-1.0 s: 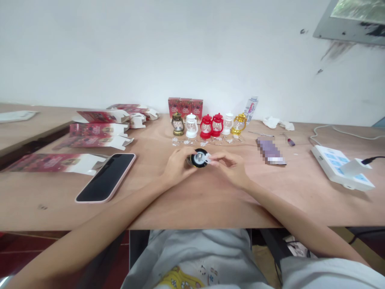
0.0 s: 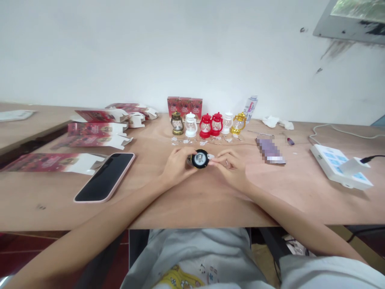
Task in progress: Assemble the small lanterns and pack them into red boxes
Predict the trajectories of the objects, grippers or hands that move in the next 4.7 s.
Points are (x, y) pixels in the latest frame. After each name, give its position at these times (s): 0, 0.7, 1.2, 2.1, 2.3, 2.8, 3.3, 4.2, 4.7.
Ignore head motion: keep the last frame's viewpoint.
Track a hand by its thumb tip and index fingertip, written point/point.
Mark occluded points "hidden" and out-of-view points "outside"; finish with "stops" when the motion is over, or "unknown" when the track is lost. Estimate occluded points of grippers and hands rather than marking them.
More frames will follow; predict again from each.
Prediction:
small white battery cover: (211, 157) (204, 162) (203, 162) (199, 156) (199, 156) (199, 158) (201, 156) (201, 158) (204, 161)
left hand: (199, 165)/(196, 155) (201, 167)/(200, 158) (202, 168)/(200, 159) (189, 161)/(198, 155) (188, 160)/(199, 155) (190, 160)/(199, 156) (189, 161)/(199, 157) (194, 162)/(199, 156) (202, 167)/(201, 157)
right hand: (212, 163)/(211, 163) (208, 169)/(201, 171) (208, 168)/(202, 169) (213, 154)/(212, 153) (210, 163)/(208, 161) (211, 163)/(211, 164) (216, 163)/(212, 164) (213, 159)/(215, 160) (208, 161)/(208, 161)

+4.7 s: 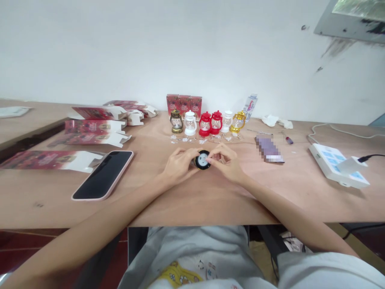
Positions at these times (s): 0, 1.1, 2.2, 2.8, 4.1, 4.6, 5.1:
small bronze lantern: (201, 160) (201, 162) (187, 148) (190, 151) (189, 150) (190, 152) (191, 153)
left hand: (202, 165)/(200, 156) (200, 166)/(202, 159) (179, 141)/(181, 141) (183, 143)/(186, 143) (182, 144)/(187, 144) (184, 144)/(189, 144) (185, 142)/(190, 145)
right hand: (207, 159)/(208, 159) (205, 160)/(208, 160) (216, 150)/(218, 154) (216, 150)/(217, 155) (217, 151)/(218, 156) (216, 151)/(218, 156) (213, 153)/(215, 157)

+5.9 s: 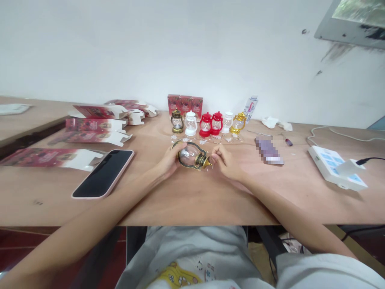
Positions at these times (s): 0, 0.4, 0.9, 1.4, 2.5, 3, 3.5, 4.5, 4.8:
small bronze lantern: (192, 156) (192, 149) (195, 151) (194, 148) (230, 147) stops
red cardboard lantern box: (52, 158) (52, 158) (52, 158) (52, 158) hidden (149, 118) (183, 136) (191, 151) (190, 155)
right hand: (212, 154)/(214, 158) (211, 152)/(215, 150) (212, 153)/(215, 149) (209, 159)/(209, 150) (228, 146)/(235, 129) unknown

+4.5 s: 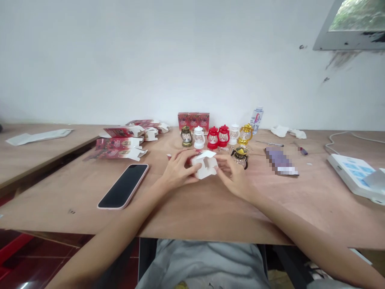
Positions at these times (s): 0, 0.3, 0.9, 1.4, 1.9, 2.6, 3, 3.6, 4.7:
small bronze lantern: (240, 157) (240, 157) (240, 157) (240, 157) (240, 157) (240, 157) (233, 156) (212, 142) (207, 151)
red cardboard lantern box: (199, 164) (198, 168) (195, 170) (193, 170) (197, 172) (198, 155) (201, 160) (205, 166) (205, 167)
left hand: (200, 174)/(200, 167) (207, 179)/(203, 159) (204, 178)/(203, 165) (209, 181)/(210, 167) (212, 190)/(210, 176) (203, 166)/(185, 135) unknown
right hand: (216, 168)/(213, 159) (215, 171)/(216, 161) (216, 171)/(211, 165) (209, 173)/(213, 168) (206, 179)/(208, 162) (211, 178)/(205, 169) (228, 156)/(229, 147) (201, 149)/(205, 134) (208, 155)/(203, 152)

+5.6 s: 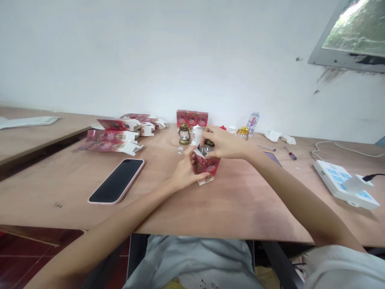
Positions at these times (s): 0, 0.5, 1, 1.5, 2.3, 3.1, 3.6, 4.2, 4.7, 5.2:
small bronze lantern: (207, 149) (213, 160) hidden hidden hidden hidden hidden hidden hidden hidden
small bronze lantern: (184, 135) (184, 135) (184, 135) (184, 135) (184, 135) (184, 135) (184, 135) (174, 110) (224, 149) (219, 156)
red cardboard lantern box: (206, 166) (209, 168) (209, 171) (207, 170) (206, 170) (219, 111) (213, 122) stops
left hand: (209, 175)/(196, 147) (209, 179)/(205, 146) (207, 179)/(210, 154) (208, 178)/(194, 142) (207, 178)/(201, 145) (208, 183)/(205, 166) (208, 183)/(206, 167) (208, 183)/(205, 167) (183, 150)/(184, 150) (184, 151)/(183, 152)
right hand: (207, 155)/(203, 146) (212, 152)/(209, 159) (210, 156)/(205, 133) (212, 156)/(200, 149) (211, 172)/(200, 153) (219, 114)/(222, 100) (200, 113)/(200, 101) (179, 111)/(183, 109) (214, 161)/(216, 154) (208, 169)/(212, 153)

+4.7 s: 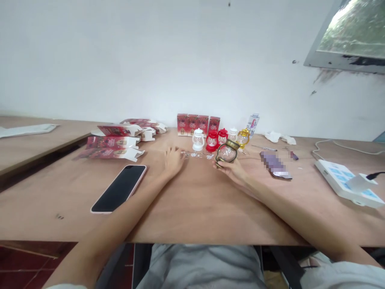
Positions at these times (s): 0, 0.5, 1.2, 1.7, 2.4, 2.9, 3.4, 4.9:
small bronze lantern: (227, 152) (223, 158) (220, 163) (217, 165) (218, 165) stops
small white battery cover: hidden hidden (193, 148) (209, 158) (214, 162) (212, 167) (212, 167) (219, 166)
left hand: (185, 154)/(186, 153) (186, 155)/(185, 156) (193, 143)/(192, 148) (211, 155)/(208, 157) (214, 162)/(209, 160) (216, 167)/(211, 167) (217, 168)/(210, 166) (190, 152)/(189, 153)
right hand: (218, 164)/(220, 157) (213, 173)/(215, 156) (212, 175)/(214, 158) (215, 176)/(213, 162) (218, 174)/(216, 161) (225, 177)/(218, 162) (223, 175)/(217, 162) (212, 171)/(220, 158)

